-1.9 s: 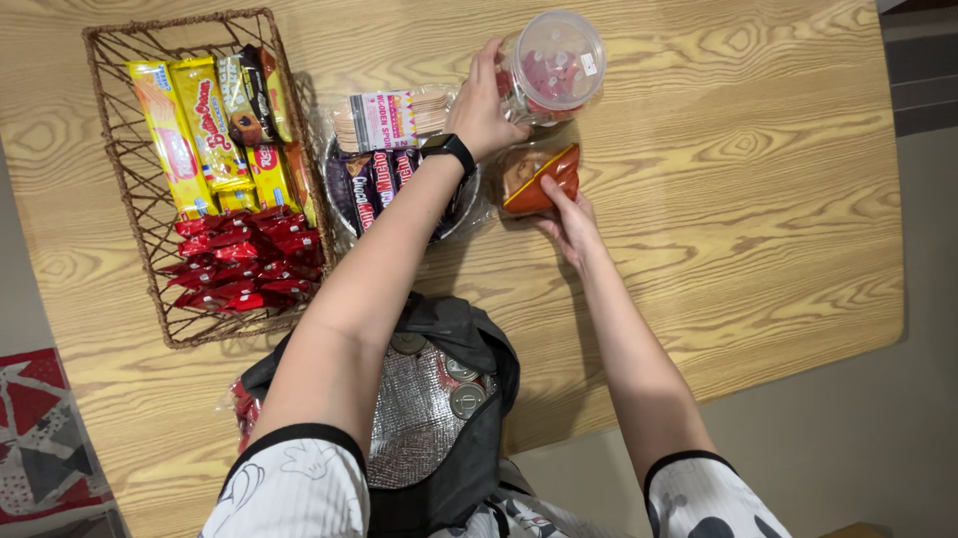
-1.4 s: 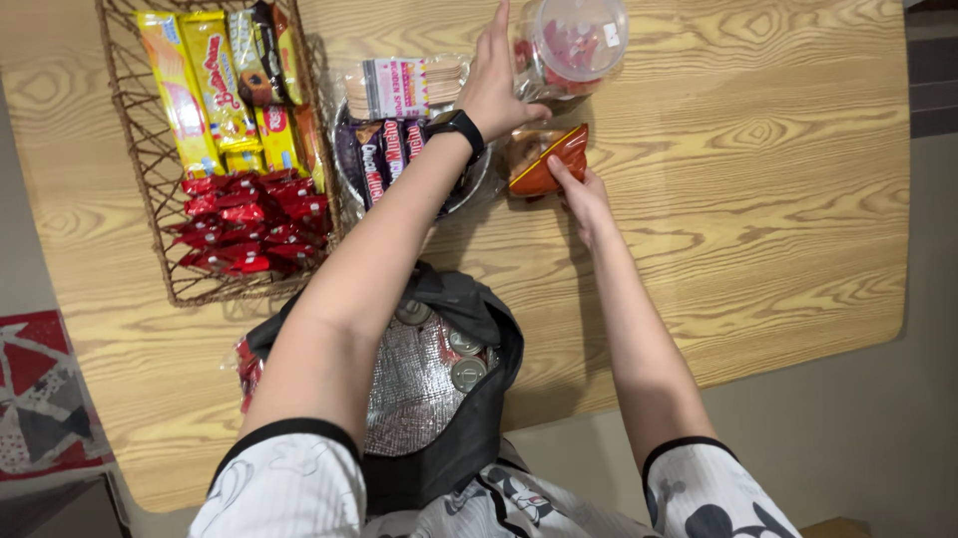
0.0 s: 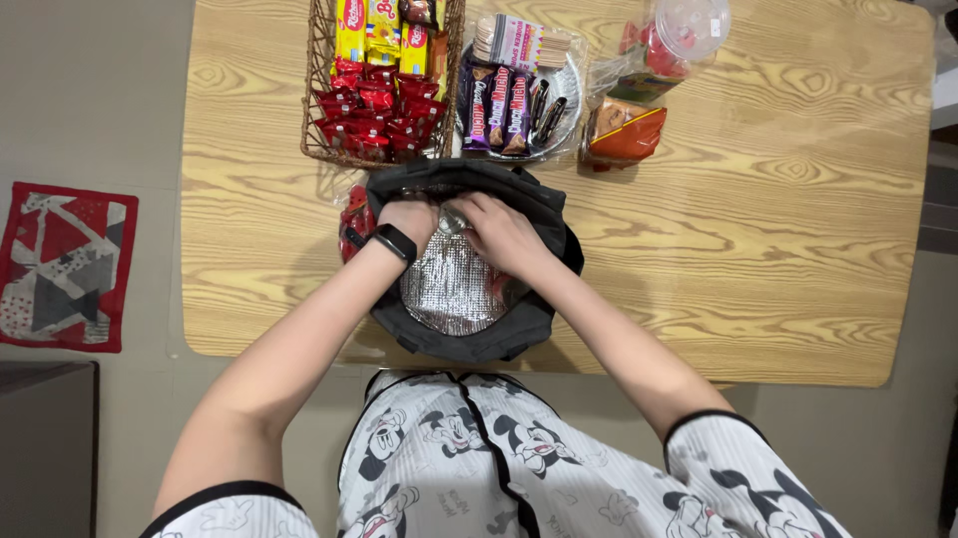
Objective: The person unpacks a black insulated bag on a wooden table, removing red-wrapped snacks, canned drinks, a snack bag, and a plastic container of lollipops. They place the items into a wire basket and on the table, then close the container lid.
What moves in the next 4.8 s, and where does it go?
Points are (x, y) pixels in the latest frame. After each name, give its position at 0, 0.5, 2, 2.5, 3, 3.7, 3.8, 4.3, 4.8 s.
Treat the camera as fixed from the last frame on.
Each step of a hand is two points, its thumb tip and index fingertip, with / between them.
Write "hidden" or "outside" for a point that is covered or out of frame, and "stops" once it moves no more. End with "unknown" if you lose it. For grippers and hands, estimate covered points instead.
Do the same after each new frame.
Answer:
yellow drink can: hidden hidden outside (513, 17) (508, 30) (507, 6) (507, 2) outside outside
yellow drink can: (451, 223) (448, 213) (566, 19) (543, 20) (535, 30) (540, 6) outside stops
left hand: (426, 218)/(428, 215) (419, 230)/(424, 200) (505, 0)/outside (502, 23)/outside (495, 28)/(505, 4) (534, 8)/outside outside (474, 225)/(482, 202) (470, 220)/(480, 204)
right hand: (467, 234)/(452, 203) (456, 229)/(441, 190) (569, 39)/outside (539, 38)/outside (535, 50)/(533, 6) (536, 31)/outside (539, 21)/outside (523, 194)/(520, 183) (509, 225)/(505, 202)

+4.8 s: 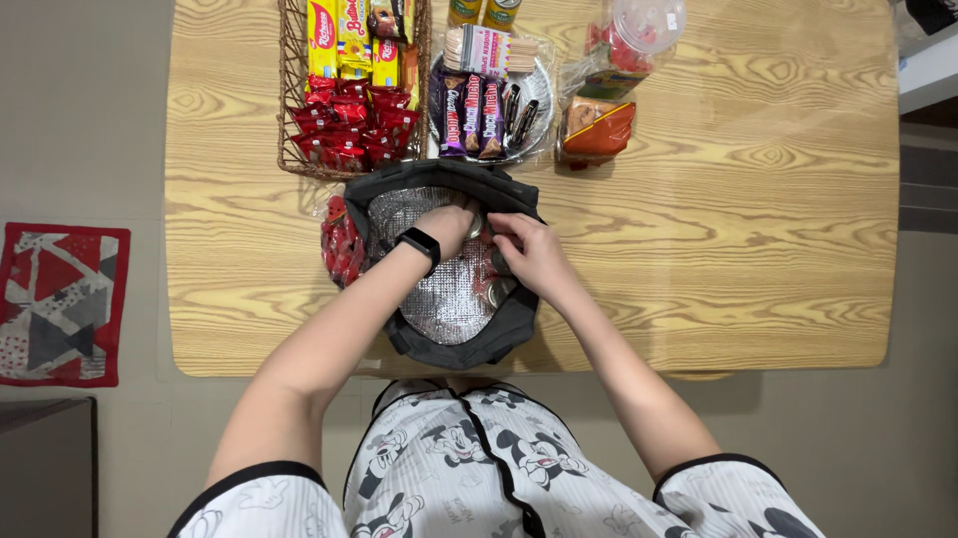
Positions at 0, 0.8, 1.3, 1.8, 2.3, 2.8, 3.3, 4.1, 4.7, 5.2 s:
yellow drink can: (473, 226) (500, 160) (567, 24) (566, 32) (561, 41) (557, 39) (543, 16) stops
red drink can: hidden hidden hidden hidden hidden hidden hidden hidden (483, 239) (432, 234)
left hand: (462, 233)/(471, 217) (498, 182)/(486, 129) (536, 46)/outside (474, 58)/(459, 15) (474, 69)/(465, 32) (478, 76)/(469, 40) (493, 96)/(488, 64) (498, 244)/(507, 227) (466, 243)/(476, 228) (428, 248)/(434, 215)
right hand: (499, 238)/(493, 216) (492, 204)/(512, 123) (552, 53)/outside (555, 49)/(588, 14) (549, 57)/(577, 22) (546, 60)/(574, 18) (564, 51)/(575, 0) (518, 284)/(507, 272) (511, 269)/(509, 254) (475, 261)/(488, 240)

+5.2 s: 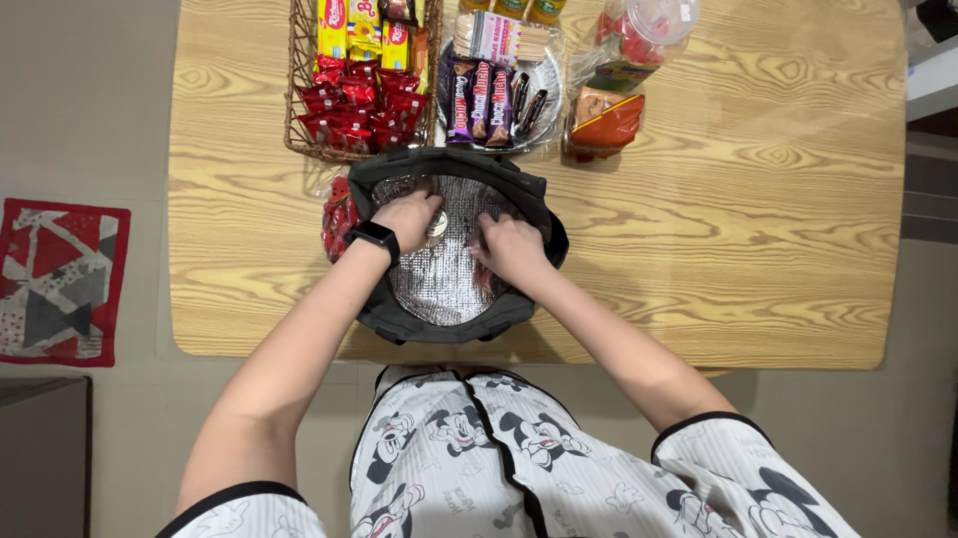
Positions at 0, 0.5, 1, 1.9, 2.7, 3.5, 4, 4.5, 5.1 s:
red drink can: (434, 223) (432, 232) (440, 227) outside outside outside outside stops
red drink can: (485, 242) (472, 234) (474, 240) outside outside outside outside stops
foil plate with chocolate bars and wooden spoons: (500, 93) (500, 93) (500, 93) (500, 93) (500, 93) (500, 93) (502, 89) (500, 99) (501, 120)
left hand: (430, 236)/(437, 203) (431, 252)/(437, 213) (433, 242)/(440, 214) outside outside outside (480, 55)/(472, 26) (493, 47)/(477, 53) (478, 21)/(465, 25)
right hand: (476, 249)/(490, 229) (469, 256)/(459, 213) (488, 261)/(467, 224) outside outside outside (536, 157)/(532, 165) (526, 167)/(532, 165) (530, 193)/(536, 194)

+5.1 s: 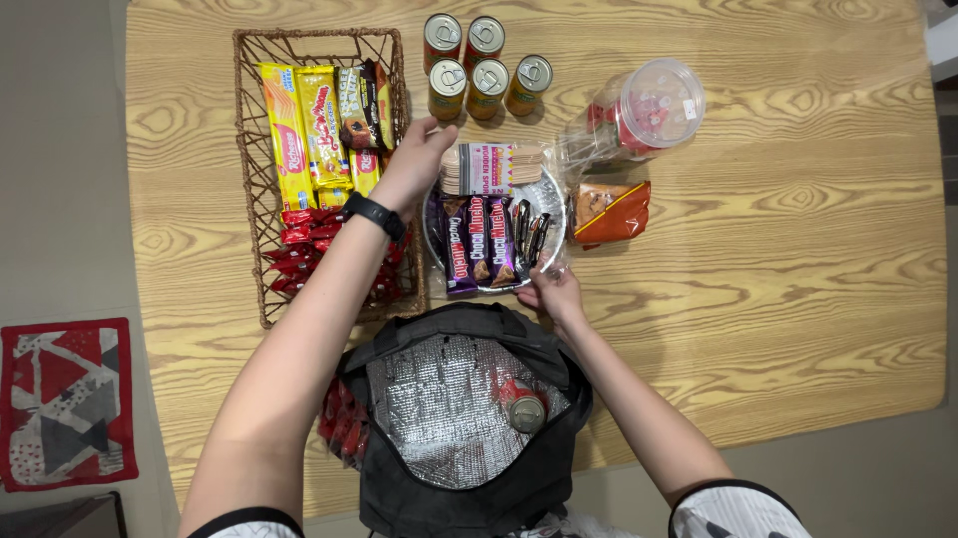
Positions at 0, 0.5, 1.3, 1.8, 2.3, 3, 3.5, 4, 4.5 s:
yellow drink can: (446, 88) (453, 95) (460, 108) (457, 114) (452, 104) stops
yellow drink can: (486, 88) (486, 88) (486, 108) (492, 114) (495, 105) stops
yellow drink can: (528, 84) (528, 84) (528, 84) (528, 84) (528, 90) (534, 106) stops
red drink can: (442, 40) (442, 40) (442, 40) (442, 40) (442, 40) (448, 50) (464, 51) (463, 67) (462, 66)
red drink can: (484, 43) (484, 43) (484, 43) (484, 43) (484, 43) (484, 43) (488, 46) (494, 66) (493, 64)
left hand: (451, 130)/(437, 122) (453, 106)/(447, 52) (451, 115)/(456, 88) (450, 121)/(457, 91) (446, 91)/(451, 62) (435, 61)/(442, 13) (462, 60)/(461, 32) (458, 79)/(458, 54) (460, 81)/(457, 40)
right hand: (535, 271)/(541, 264) (523, 164)/(539, 125) (489, 132)/(492, 81) (511, 145)/(501, 84) (542, 106)/(526, 77) (538, 96)/(525, 45) (487, 65)/(500, 19) (497, 87)/(499, 40) (488, 86)/(501, 26)

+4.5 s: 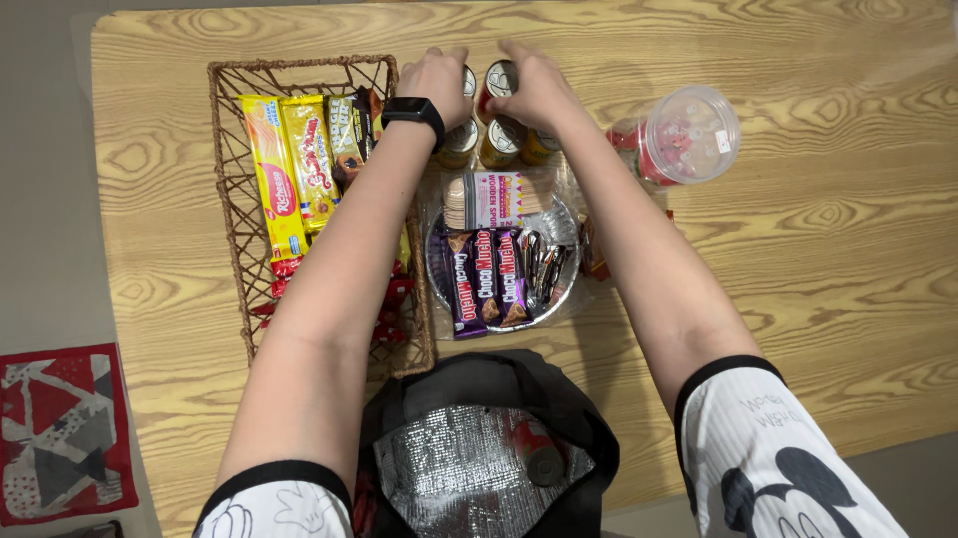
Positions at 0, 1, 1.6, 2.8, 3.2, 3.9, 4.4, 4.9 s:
red drink can: (539, 457) (539, 457) (506, 429) (594, 117) (566, 67) (557, 80) (556, 86) (570, 101)
left hand: (462, 101)/(459, 57) (476, 441)/(480, 431) (458, 454)/(462, 426) (491, 252)/(446, 168) (404, 265)/(363, 208) (400, 282)/(363, 231) (417, 289)/(383, 236) (415, 316)/(383, 265)
right hand: (492, 105)/(505, 41) (492, 410)/(493, 392) (502, 388)/(507, 348) (577, 99)/(597, 16) (559, 70)/(581, 26) (549, 91)/(573, 49) (550, 80)/(588, 7) (626, 141)/(725, 74)

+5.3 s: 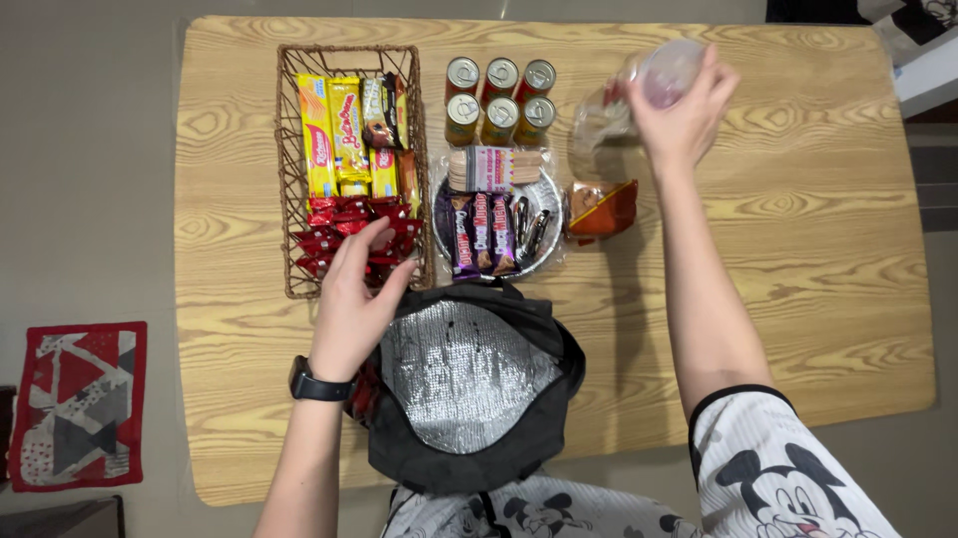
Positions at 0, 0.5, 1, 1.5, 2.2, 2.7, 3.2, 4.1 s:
clear plastic lollipop jar: (636, 102) (649, 274) (645, 418) (635, 485) (564, 479) (497, 448) (508, 469) (674, 471)
round clear plastic lid: (671, 76) (702, 258) (724, 475) outside outside (597, 341) (579, 326) (621, 343)
left hand: (409, 266)/(383, 221) (573, 321)/(505, 214) (611, 375)/(538, 283) (592, 451)/(545, 299) (538, 455)/(485, 303) (488, 443)/(415, 317) (495, 472)/(438, 347) (651, 499)/(624, 385)
right hand: (631, 82)/(715, 45) (589, 241)/(696, 138) (581, 361)/(666, 252) outside/(628, 374) (719, 474)/(682, 355) (576, 344)/(623, 306) (571, 348)/(590, 337) (667, 504)/(673, 380)

